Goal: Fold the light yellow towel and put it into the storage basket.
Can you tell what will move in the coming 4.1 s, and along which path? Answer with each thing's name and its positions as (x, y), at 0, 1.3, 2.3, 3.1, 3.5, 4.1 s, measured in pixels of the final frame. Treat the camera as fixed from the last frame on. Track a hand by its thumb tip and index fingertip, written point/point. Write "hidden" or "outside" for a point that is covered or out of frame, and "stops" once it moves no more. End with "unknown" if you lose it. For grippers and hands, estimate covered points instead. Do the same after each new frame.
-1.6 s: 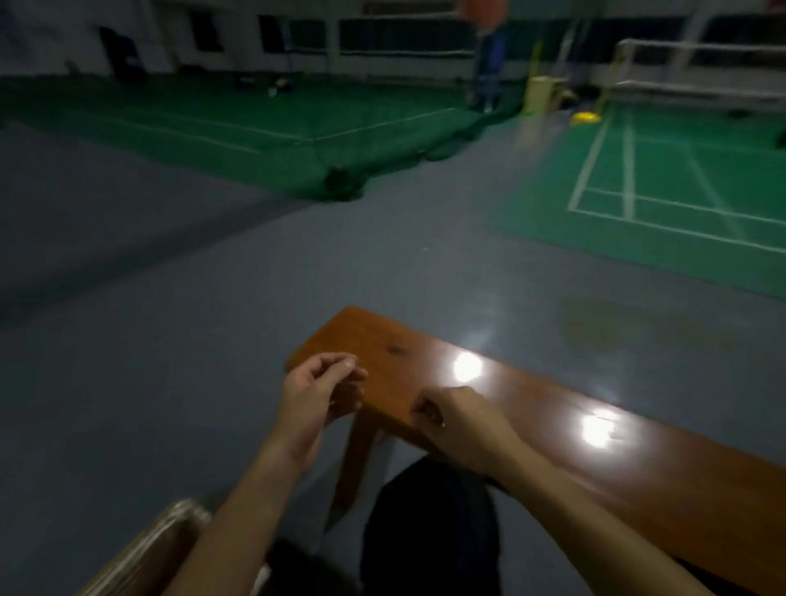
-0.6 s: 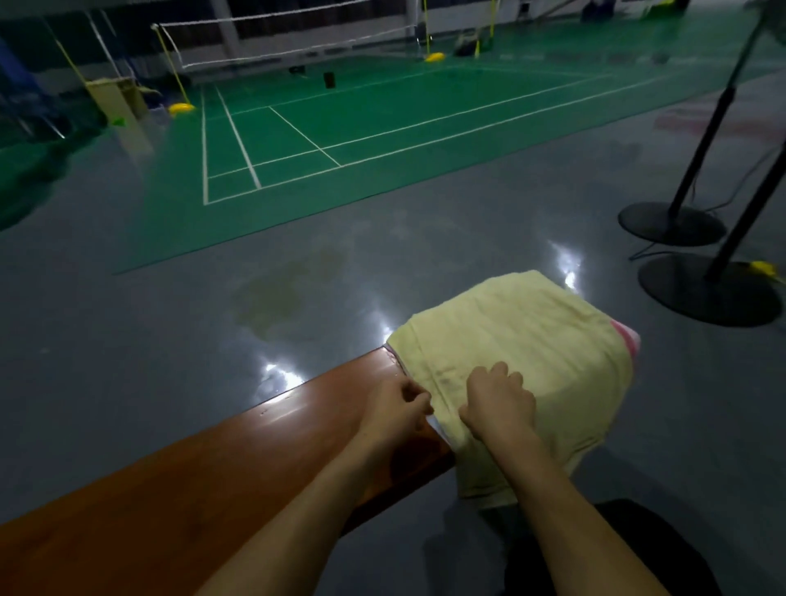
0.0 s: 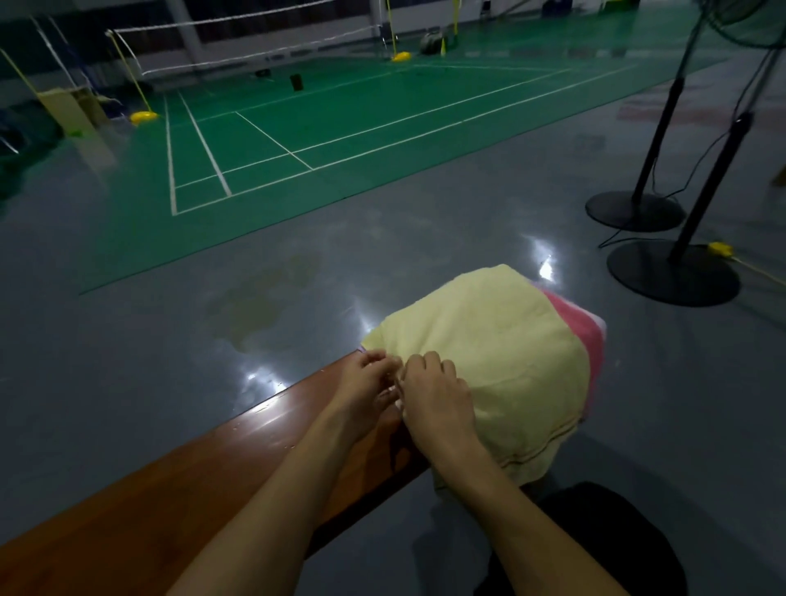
light yellow striped towel: (491, 362) (165, 560) (182, 558) (148, 577) outside outside
left hand: (403, 366)/(398, 360) (62, 590)/(61, 574) (109, 575)/(86, 573) (55, 566)/(24, 553) outside/(3, 562) outside
right hand: (404, 384)/(409, 376) (222, 525)/(241, 459) (306, 457)/(329, 446) (295, 443)/(280, 427) (290, 436)/(279, 425) (211, 367)/(202, 334)

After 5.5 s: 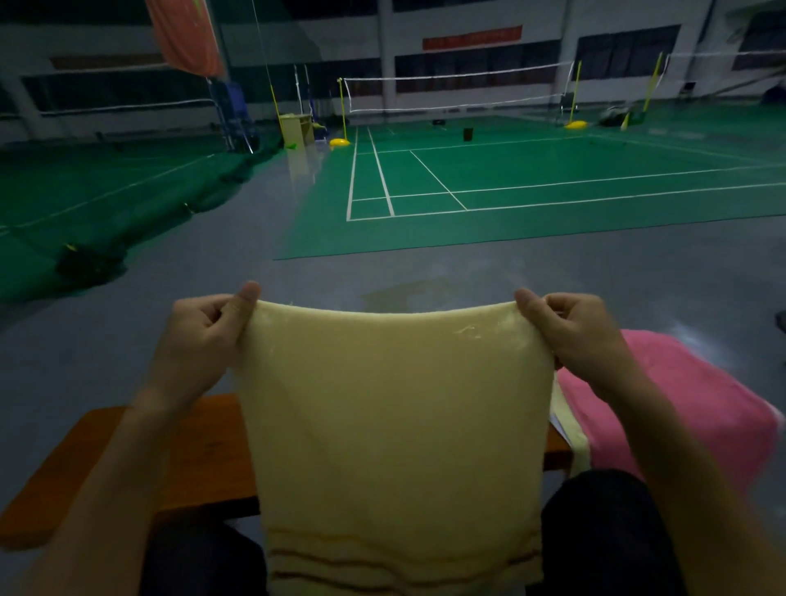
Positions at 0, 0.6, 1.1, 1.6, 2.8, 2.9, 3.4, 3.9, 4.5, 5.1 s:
light yellow striped towel: (397, 442) (379, 429) (375, 430) (371, 427) (371, 427) (366, 424) (356, 413) (360, 420) (366, 422) (355, 414)
left hand: (254, 286)/(240, 338) (286, 362)/(291, 390) (308, 372)/(308, 360) (336, 419)/(336, 418) (378, 421)/(379, 411) (394, 421)/(398, 411) (418, 394)/(433, 376) (407, 394)/(412, 392) (370, 378)/(371, 379) (346, 372)/(351, 368)
right hand: (519, 293)/(523, 330) (448, 348)/(450, 367) (444, 344)/(443, 346) (396, 436)/(400, 419) (446, 420)/(463, 427) (445, 419)/(458, 435) (421, 397)/(429, 379) (416, 421)/(423, 388) (415, 403)/(416, 403) (392, 379)/(390, 376)

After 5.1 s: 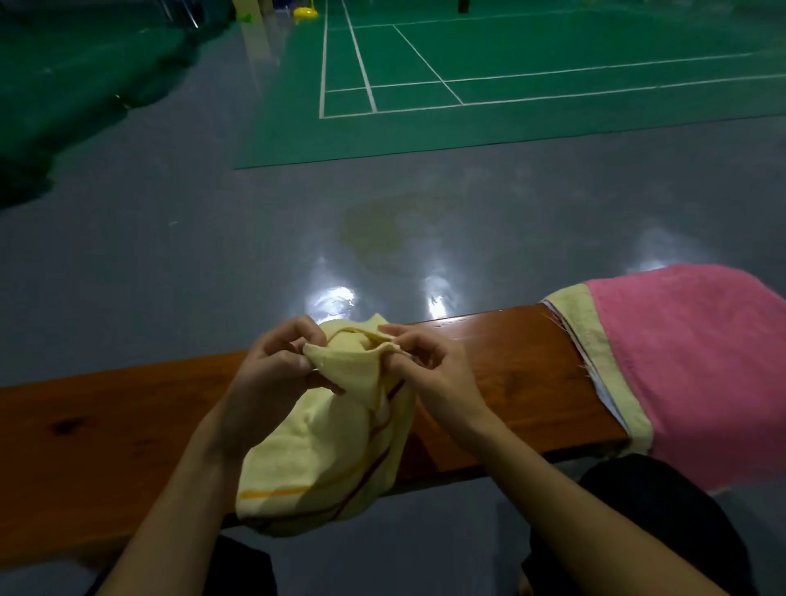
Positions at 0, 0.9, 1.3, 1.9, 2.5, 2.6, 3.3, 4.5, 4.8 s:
light yellow striped towel: (334, 424) (329, 440) (345, 436) (416, 587) (377, 421) (380, 439) (369, 447) (373, 424) (376, 419)
left hand: (316, 365)/(323, 357) (304, 373)/(290, 369) (284, 321)/(258, 282) (191, 327)/(185, 263) (299, 332)/(297, 323) (303, 322)/(300, 315) (318, 407)/(315, 411) (331, 445)/(311, 392) (335, 422)/(313, 393)
right hand: (388, 359)/(386, 356) (397, 362)/(396, 332) (401, 313)/(418, 311) (493, 324)/(509, 314) (407, 319)/(407, 327) (405, 314)/(403, 319) (404, 452)/(434, 458) (419, 430)/(434, 439) (435, 416)/(445, 428)

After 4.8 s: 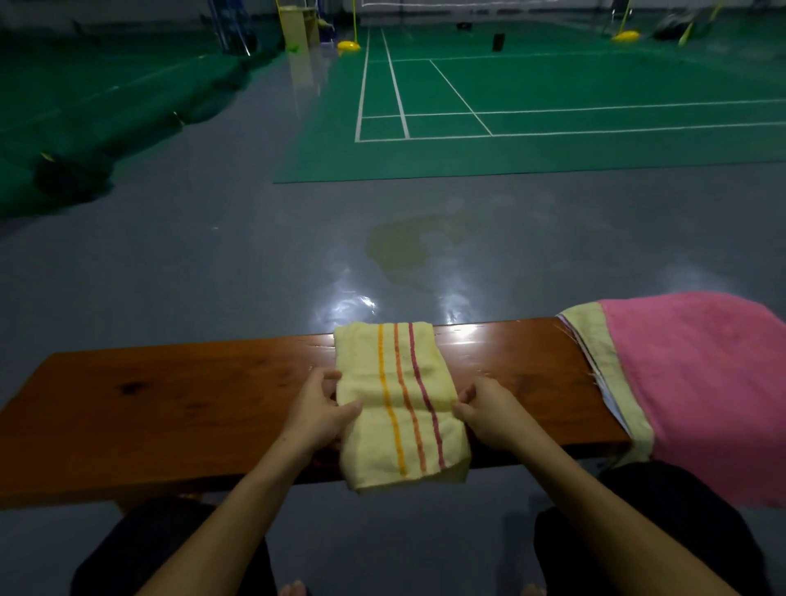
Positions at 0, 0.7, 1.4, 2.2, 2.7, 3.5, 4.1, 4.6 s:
light yellow striped towel: (398, 403) (393, 394) (392, 394) (389, 380) (383, 381) (395, 413) (397, 399) (393, 396)
left hand: (362, 402)/(344, 376) (384, 377)/(366, 342) (351, 450)/(349, 424) (358, 424)/(348, 417) (348, 420)/(331, 406) (348, 385)/(353, 383) (351, 351)/(345, 363) (356, 360)/(346, 353)
right hand: (451, 405)/(460, 416) (396, 376)/(414, 339) (440, 430)/(432, 395) (421, 421)/(427, 406) (424, 410)/(426, 400) (434, 414)/(422, 382) (439, 349)/(439, 361) (431, 352)/(442, 350)

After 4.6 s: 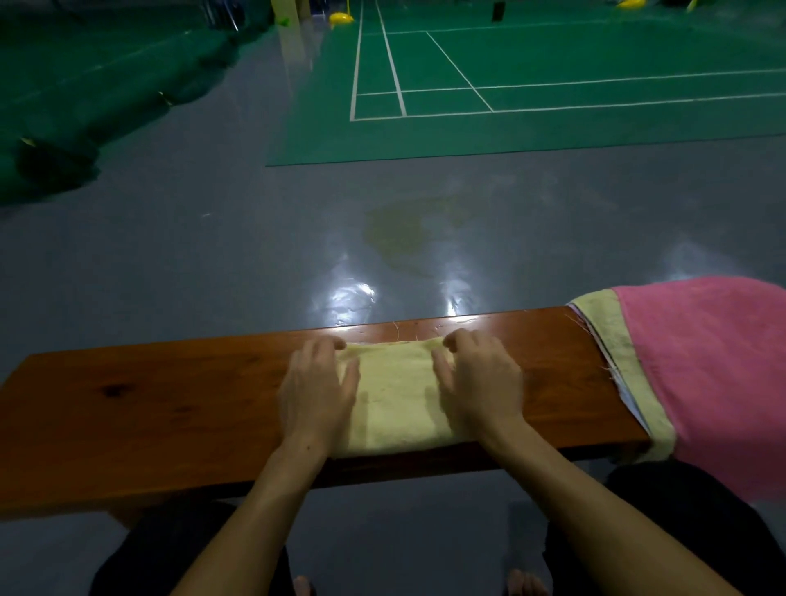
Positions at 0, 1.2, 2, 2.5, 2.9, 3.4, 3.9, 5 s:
light yellow striped towel: (395, 397) (396, 389) (398, 386) (403, 410) (408, 405) (393, 404) (391, 404) outside
left hand: (354, 358)/(344, 350) (364, 460)/(368, 407) (349, 390)/(348, 385) (355, 384)/(340, 385) (390, 406)/(393, 368) (368, 386)/(344, 369) (366, 381)/(347, 379) (88, 364)/(109, 340)
right hand: (436, 349)/(448, 346) (430, 441)/(421, 390) (445, 383)/(457, 383) (441, 376)/(461, 377) (401, 432)/(398, 383) (435, 395)/(439, 381) (400, 420)/(432, 406) (185, 435)/(194, 376)

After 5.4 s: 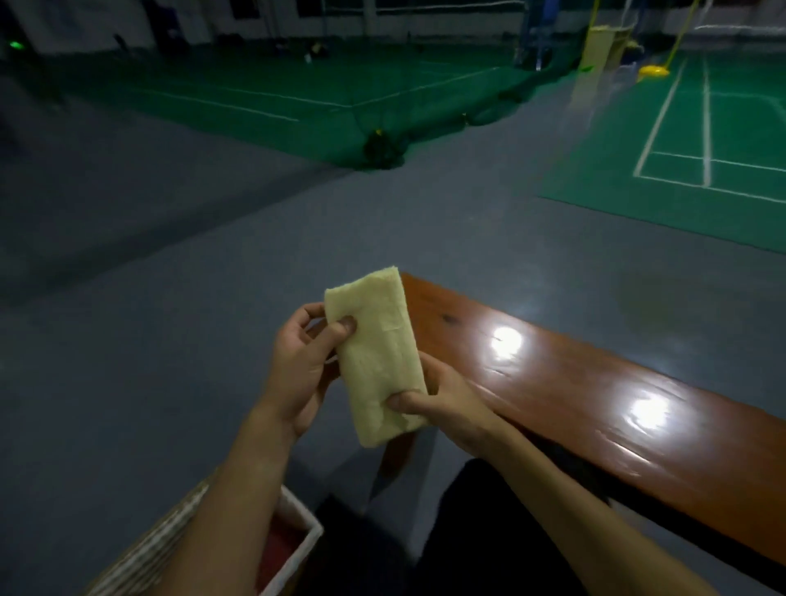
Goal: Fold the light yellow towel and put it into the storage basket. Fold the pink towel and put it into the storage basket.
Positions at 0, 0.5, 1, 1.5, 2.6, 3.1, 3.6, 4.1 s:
light yellow striped towel: (376, 356) (148, 464) (136, 595) outside outside hidden hidden hidden
left hand: (351, 322)/(343, 314) (163, 439)/(142, 439) (138, 590)/outside outside (283, 403)/(293, 408) (708, 389)/(714, 402) outside outside
right hand: (389, 401)/(387, 361) (231, 486)/(230, 455) outside/(176, 565) outside (333, 412)/(326, 412) (766, 456)/(750, 452) outside outside

